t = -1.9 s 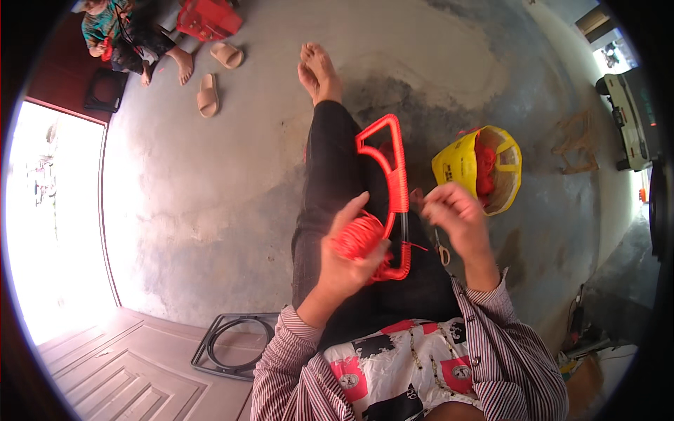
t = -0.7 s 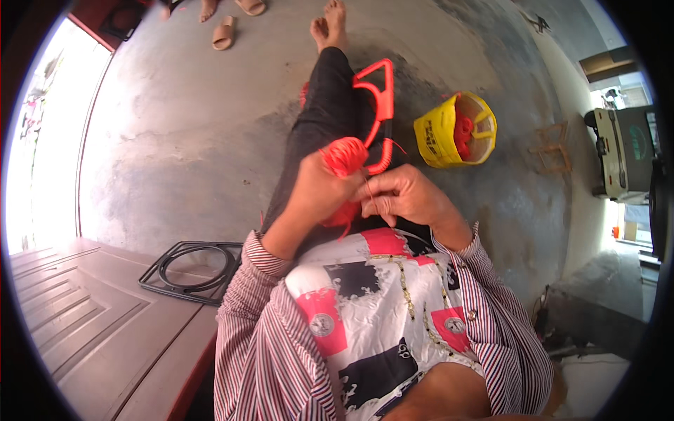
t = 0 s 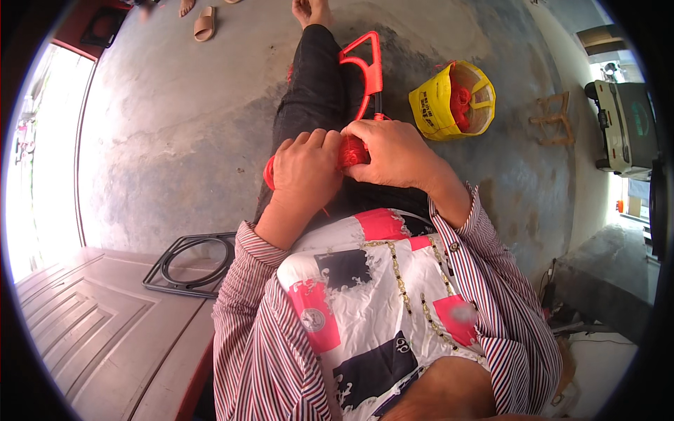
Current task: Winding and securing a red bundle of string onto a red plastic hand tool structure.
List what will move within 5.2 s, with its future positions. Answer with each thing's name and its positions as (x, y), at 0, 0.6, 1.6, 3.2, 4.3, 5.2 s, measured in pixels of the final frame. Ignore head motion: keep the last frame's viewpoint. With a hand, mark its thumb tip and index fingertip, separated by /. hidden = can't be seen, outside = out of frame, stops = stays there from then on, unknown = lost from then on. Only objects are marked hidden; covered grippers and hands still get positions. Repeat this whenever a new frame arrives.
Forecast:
red string bundle: (339, 156) (331, 158) (361, 162) (341, 166) (399, 120) (487, 127)
left hand: (331, 163)/(331, 143) (346, 149)/(341, 131) (363, 176)/(356, 152) (341, 149)/(348, 136) (342, 120)/(381, 135) (263, 116)/(272, 121)
right hand: (352, 170)/(349, 135) (387, 176)/(388, 173) (372, 129)/(378, 130) (372, 132)/(373, 139) (404, 103)/(386, 79) (523, 110)/(503, 99)

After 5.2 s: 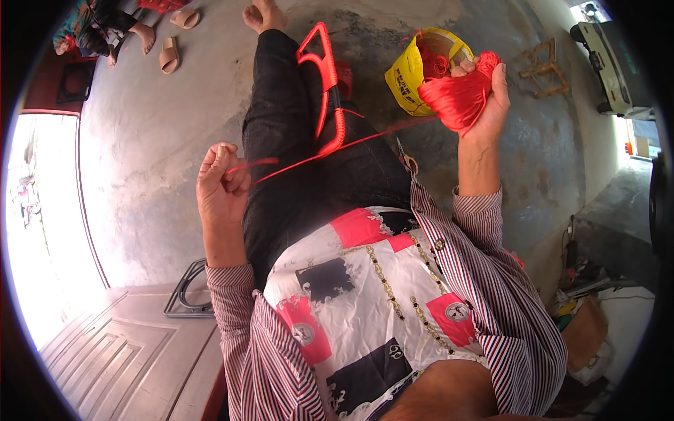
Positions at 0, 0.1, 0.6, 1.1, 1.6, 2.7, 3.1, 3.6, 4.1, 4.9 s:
red string bundle: (461, 95) (447, 107) (344, 182) stops
left hand: (222, 143)/(232, 146) (221, 143)/(232, 145) (249, 110)/(280, 112) (321, 123)/(324, 119) (321, 122)/(321, 117) (328, 131)/(328, 124) (332, 131)/(332, 122) (335, 128)/(330, 127) (332, 129)/(345, 128) (300, 165)/(303, 161)
right hand: (498, 67)/(473, 59) (475, 78)/(448, 69) (328, 152)/(328, 139) (339, 95)/(329, 109) (420, 91)/(412, 84) (351, 132)/(348, 133) (345, 132)/(341, 131) (351, 136)/(347, 127) (355, 131)/(362, 129) (345, 165)/(352, 156)

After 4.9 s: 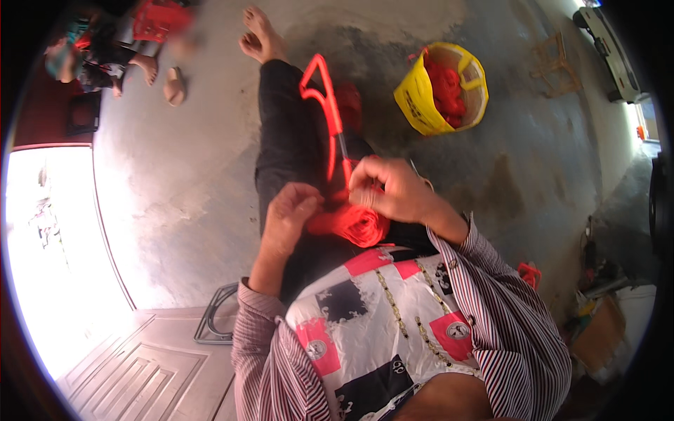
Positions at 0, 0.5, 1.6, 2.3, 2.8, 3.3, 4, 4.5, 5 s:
red string bundle: (353, 222) (330, 218) (332, 215) (330, 217) (327, 217) (327, 216) (325, 218) (355, 179) (337, 186)
left hand: (312, 200)/(315, 195) (305, 189)/(309, 186) (245, 108)/(279, 66) unknown
right hand: (353, 200)/(359, 190) (347, 236)/(333, 207) (340, 227)/(330, 201) (338, 227)/(328, 203) (337, 228)/(328, 206) (336, 227)/(328, 206) (340, 228)/(326, 206) (359, 183)/(349, 145) (350, 186)/(346, 159)

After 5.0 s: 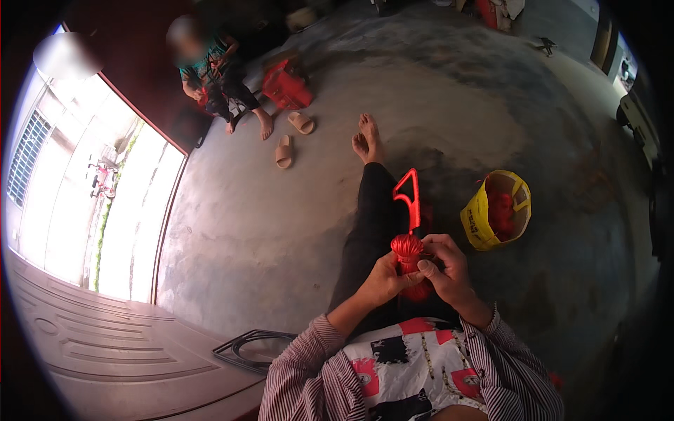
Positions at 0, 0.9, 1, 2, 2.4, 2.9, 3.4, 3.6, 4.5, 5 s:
red string bundle: (410, 263) (378, 246) (384, 251) (405, 252) (403, 257) (446, 239) (536, 253) (446, 278) (456, 276) (471, 279)
red string-wrapped frame: (415, 221) (413, 226) (414, 227) stops
left hand: (420, 274)/(420, 254) (386, 253)/(394, 244) (392, 257)/(396, 243) (421, 247)/(400, 228) (421, 251)/(405, 236) (420, 252)/(408, 239) (418, 257)/(411, 244) (416, 259)/(411, 245) (412, 255)/(410, 238) (416, 258)/(413, 236)
right hand: (418, 265)/(420, 247) (418, 258)/(421, 244) (417, 264)/(420, 246) (419, 262)/(422, 243) (426, 258)/(428, 243) (463, 236)/(457, 227) (548, 233)/(529, 215) (438, 261)/(432, 254) (459, 262)/(447, 268) (484, 277)/(467, 270)

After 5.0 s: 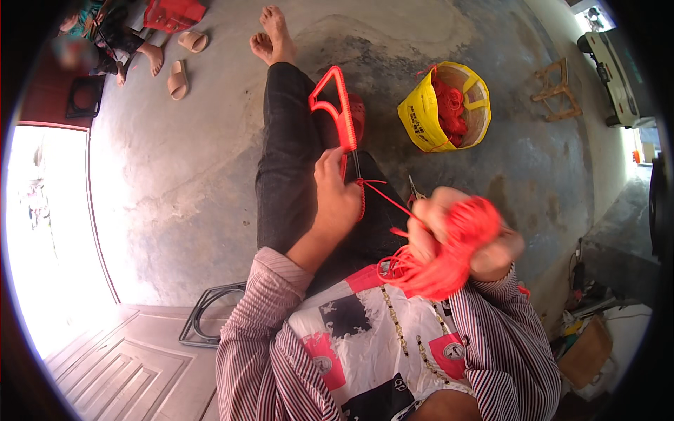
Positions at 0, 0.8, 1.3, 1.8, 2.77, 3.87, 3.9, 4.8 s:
red string bundle: (448, 250) (371, 182) (401, 150) (420, 177) (402, 192) (357, 176) (360, 174) (403, 180)
left hand: (353, 183)/(344, 154) (337, 173)/(330, 172) (317, 149)/(321, 137) (341, 172)/(339, 149) (416, 210)/(411, 181) (337, 187)/(335, 156) (334, 181)/(330, 151) (349, 181)/(353, 155)
right hand: (469, 251)/(438, 230) (365, 179)/(357, 156) (415, 168)/(407, 139) (422, 172)/(407, 154) (408, 189)/(386, 151) (388, 182)/(386, 157) (395, 178)/(392, 153) (388, 177)/(379, 157)

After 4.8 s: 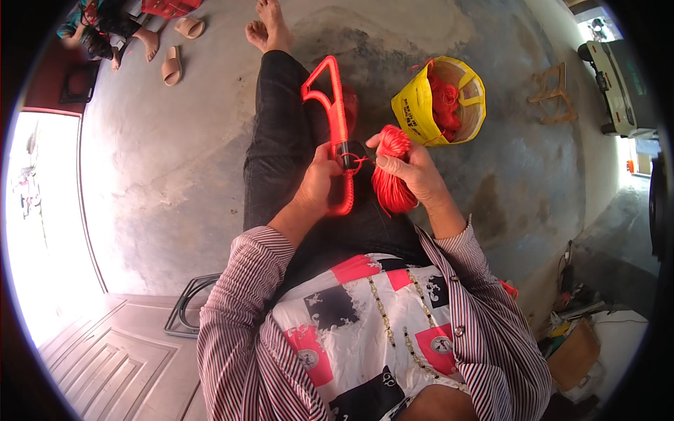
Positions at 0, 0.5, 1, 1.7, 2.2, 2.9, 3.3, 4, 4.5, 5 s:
red string bundle: (394, 171) (379, 177) (395, 173) (435, 203) (341, 168) (348, 162) (491, 110) (429, 180) (236, 140) (335, 172)
red string-wrapped frame: (339, 138) (340, 138) (340, 138) (334, 128) (326, 141) (338, 124) (337, 135) stops
left hand: (338, 169)/(343, 145) (339, 168)/(344, 143) (338, 168)/(343, 145) (356, 163)/(357, 140) (319, 159)/(320, 163) (332, 148)/(334, 144) (333, 145)/(332, 136) (385, 187)/(375, 155) (224, 123)/(232, 116) (323, 180)/(322, 170)
right hand: (378, 167)/(370, 146) (363, 171)/(367, 150) (376, 170)/(375, 155) (442, 216)/(423, 190) (337, 178)/(339, 165) (329, 176)/(324, 138) (539, 106)/(510, 85) (457, 170)/(430, 149) (399, 170)/(372, 164) (352, 184)/(344, 165)

